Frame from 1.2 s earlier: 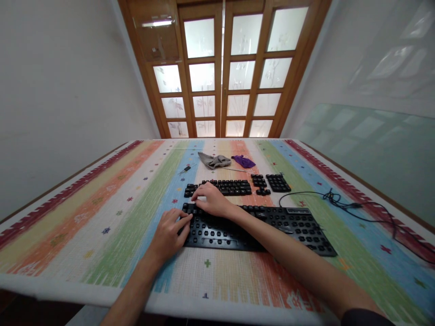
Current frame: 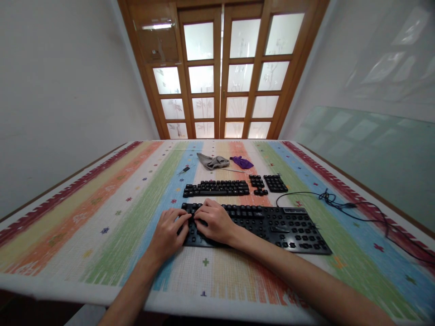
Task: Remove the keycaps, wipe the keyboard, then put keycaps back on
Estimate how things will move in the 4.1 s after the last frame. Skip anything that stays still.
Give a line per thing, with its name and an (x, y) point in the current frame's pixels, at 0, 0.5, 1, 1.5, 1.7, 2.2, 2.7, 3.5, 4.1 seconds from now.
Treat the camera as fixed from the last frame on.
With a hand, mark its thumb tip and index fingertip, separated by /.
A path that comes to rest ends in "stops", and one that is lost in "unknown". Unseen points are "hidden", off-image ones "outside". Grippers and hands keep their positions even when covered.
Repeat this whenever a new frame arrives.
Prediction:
small black keycap: hidden hidden hidden hidden hidden (203, 182) (203, 181) (200, 179) (198, 204)
left hand: (186, 221)/(192, 218) (185, 219)/(190, 215) (188, 223)/(196, 217) (190, 224)/(195, 219) (190, 224)/(196, 220) (198, 230)/(202, 211) (200, 232)/(203, 211) (200, 233)/(203, 210) (199, 229)/(202, 208)
right hand: (195, 221)/(195, 224) (194, 220)/(196, 224) (193, 222)/(194, 223) (191, 223)/(192, 222) (193, 222)/(193, 221) (211, 192)/(210, 194) (205, 181)/(203, 181) (201, 179)/(199, 178) (200, 206)/(199, 206)

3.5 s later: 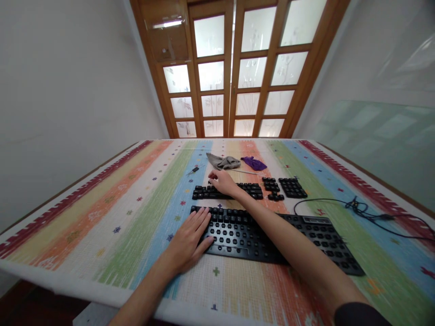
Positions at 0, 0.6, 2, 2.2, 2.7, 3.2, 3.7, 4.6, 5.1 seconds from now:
small black keycap: (210, 180) (209, 209) (209, 220) (209, 220) (209, 220) (209, 220) (211, 221) hidden hidden
left hand: (210, 239)/(213, 214) (209, 235)/(212, 212) (205, 231)/(210, 219) (205, 231)/(210, 219) (204, 229)/(209, 217) (204, 230)/(210, 218) (205, 231)/(210, 218) (213, 242)/(218, 219) (215, 244)/(219, 218)
right hand: (211, 180)/(208, 179) (210, 210)/(209, 211) (211, 225)/(212, 229) (211, 225)/(213, 230) (209, 233)/(212, 234) (210, 240)/(213, 236) (214, 236)/(213, 235) (217, 185)/(215, 185) (217, 182)/(214, 184)

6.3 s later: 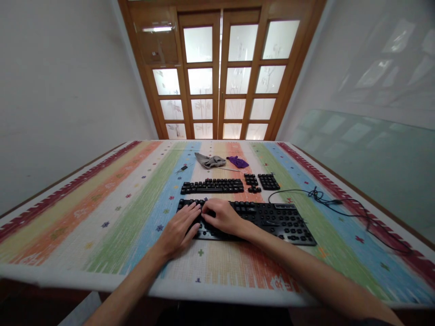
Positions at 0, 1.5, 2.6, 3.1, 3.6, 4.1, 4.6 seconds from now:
right hand: (205, 214)/(205, 217) (205, 213)/(204, 214) (205, 213)/(205, 217) (203, 215)/(203, 219) (204, 223)/(201, 215) (198, 221)/(204, 219) (203, 223)/(206, 221)

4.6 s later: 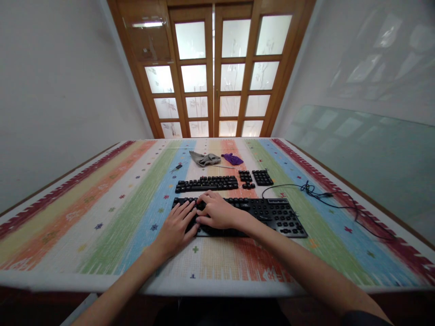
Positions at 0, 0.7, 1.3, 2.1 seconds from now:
left hand: (197, 224)/(200, 211) (196, 218)/(197, 208) (204, 201)/(207, 201) (204, 202)/(209, 199)
right hand: (197, 220)/(200, 219) (213, 215)/(205, 202) (210, 221)/(205, 201) (204, 177)/(202, 178)

